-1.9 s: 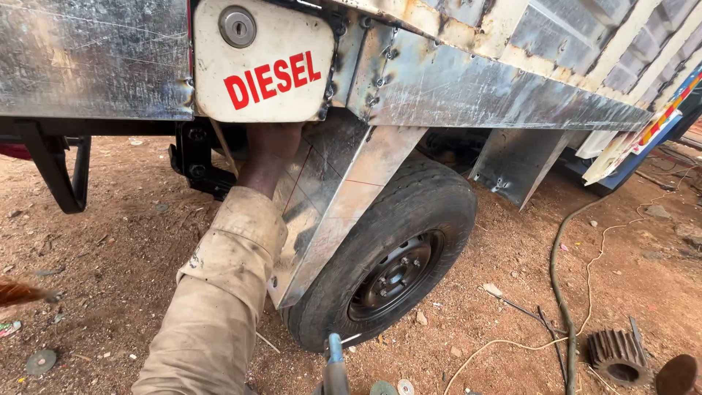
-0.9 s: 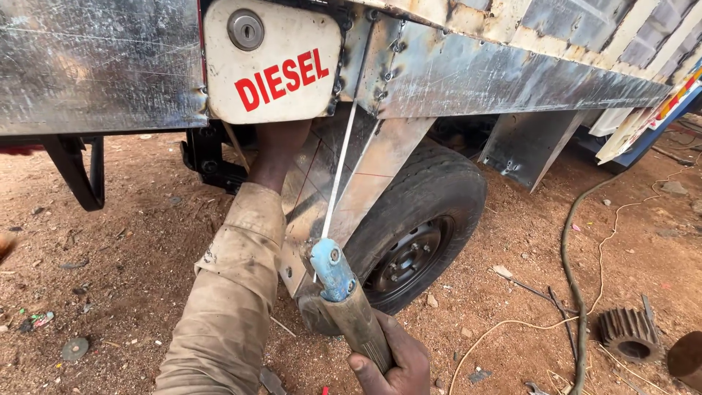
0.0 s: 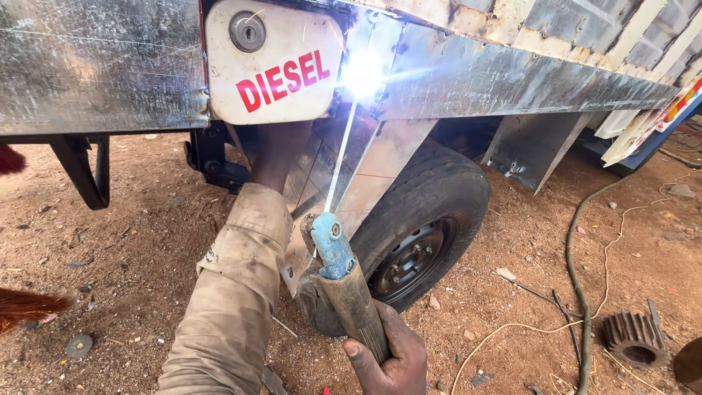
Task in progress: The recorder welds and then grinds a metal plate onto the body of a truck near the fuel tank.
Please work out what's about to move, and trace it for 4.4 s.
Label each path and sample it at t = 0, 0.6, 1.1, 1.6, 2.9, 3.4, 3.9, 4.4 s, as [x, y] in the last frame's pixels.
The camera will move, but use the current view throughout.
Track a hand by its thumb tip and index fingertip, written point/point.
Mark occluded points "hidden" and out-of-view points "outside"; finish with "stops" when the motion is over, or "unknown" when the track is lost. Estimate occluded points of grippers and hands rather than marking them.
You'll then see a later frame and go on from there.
blue-tipped welding electrode holder with rod: [346, 287] [345, 298] [361, 284] [357, 291] [356, 300] [354, 300] [361, 270] [359, 259]
left hand: [319, 97]/[305, 70] [315, 95]/[305, 67] [312, 100]/[301, 77] [314, 97]/[299, 71] [313, 101]/[299, 75] [313, 105]/[301, 81] [310, 105]/[299, 83] [306, 105]/[296, 84]
right hand: [348, 335]/[365, 303] [349, 341]/[363, 306] [361, 331]/[369, 299] [360, 332]/[374, 300] [358, 340]/[372, 305] [357, 340]/[371, 308] [361, 318]/[375, 284] [363, 312]/[374, 279]

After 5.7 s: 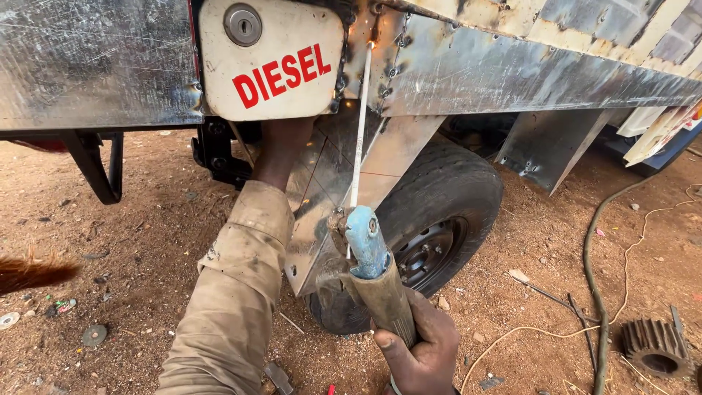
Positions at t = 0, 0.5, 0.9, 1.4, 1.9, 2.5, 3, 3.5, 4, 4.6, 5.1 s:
blue-tipped welding electrode holder with rod: [376, 281] [375, 267] [374, 263] [375, 280] [375, 262] [374, 258] [376, 265] [374, 257] [376, 270] [370, 260] [368, 265]
left hand: [320, 102]/[311, 81] [323, 103]/[310, 77] [319, 102]/[308, 81] [322, 102]/[306, 74] [322, 100]/[308, 73] [321, 98]/[306, 70] [320, 104]/[308, 81] [319, 103]/[311, 84] [317, 101]/[307, 81] [321, 98]/[305, 68] [319, 96]/[306, 69]
right hand: [379, 328]/[388, 285] [378, 321]/[387, 282] [377, 316]/[385, 280] [377, 320]/[386, 280] [378, 313]/[385, 281] [378, 312]/[382, 279] [377, 314]/[387, 276] [374, 307]/[381, 277] [374, 310]/[383, 275] [369, 312]/[382, 276] [368, 313]/[378, 279]

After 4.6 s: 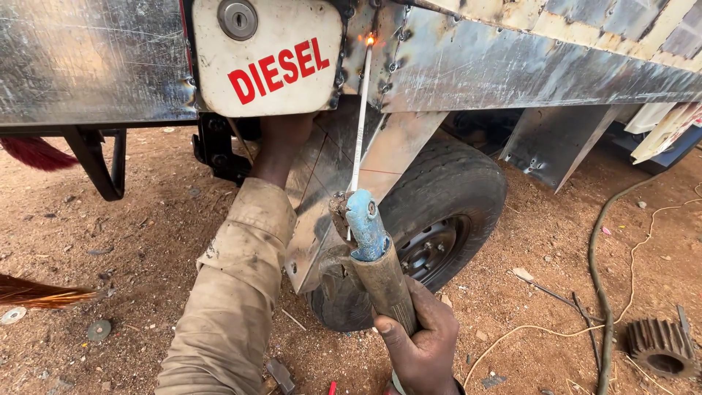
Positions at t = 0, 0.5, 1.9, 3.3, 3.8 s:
blue-tipped welding electrode holder with rod: [376, 264] [374, 270] [411, 392] [348, 321] [348, 336]
left hand: [325, 95]/[309, 64] [323, 93]/[310, 65] [310, 362]/[295, 374] outside outside
right hand: [375, 320]/[388, 281] [375, 321]/[384, 284] outside [364, 385]/[379, 341] [365, 394]/[382, 346]

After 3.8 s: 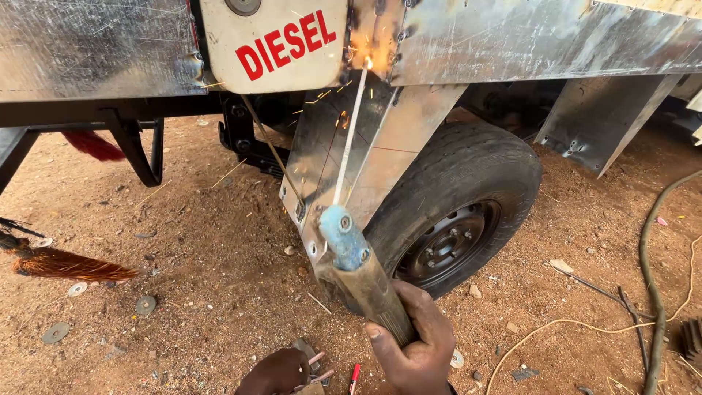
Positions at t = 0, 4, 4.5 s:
blue-tipped welding electrode holder with rod: [359, 274] [379, 253] [392, 213]
left hand: [303, 379]/[303, 382] [333, 339]/[338, 305] [351, 249]/[368, 236]
right hand: [371, 320]/[389, 285] [390, 304]/[408, 270] [402, 274]/[413, 238]

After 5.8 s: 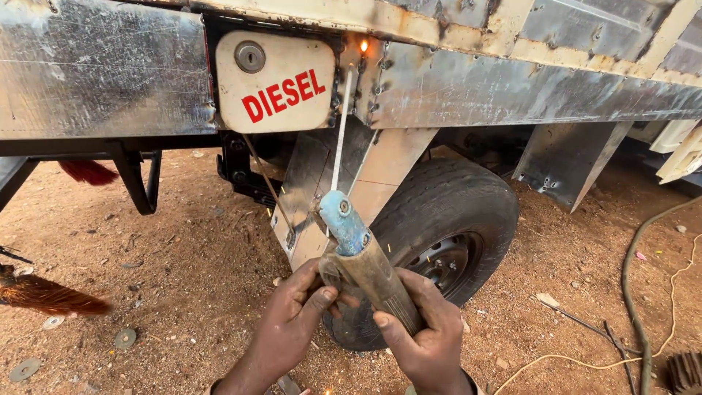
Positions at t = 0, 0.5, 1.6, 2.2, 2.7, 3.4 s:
right hand: [379, 312]/[392, 275] [371, 319]/[384, 288] [372, 313]/[384, 282] [370, 317]/[383, 284] [369, 314]/[381, 284] [368, 322]/[380, 287]

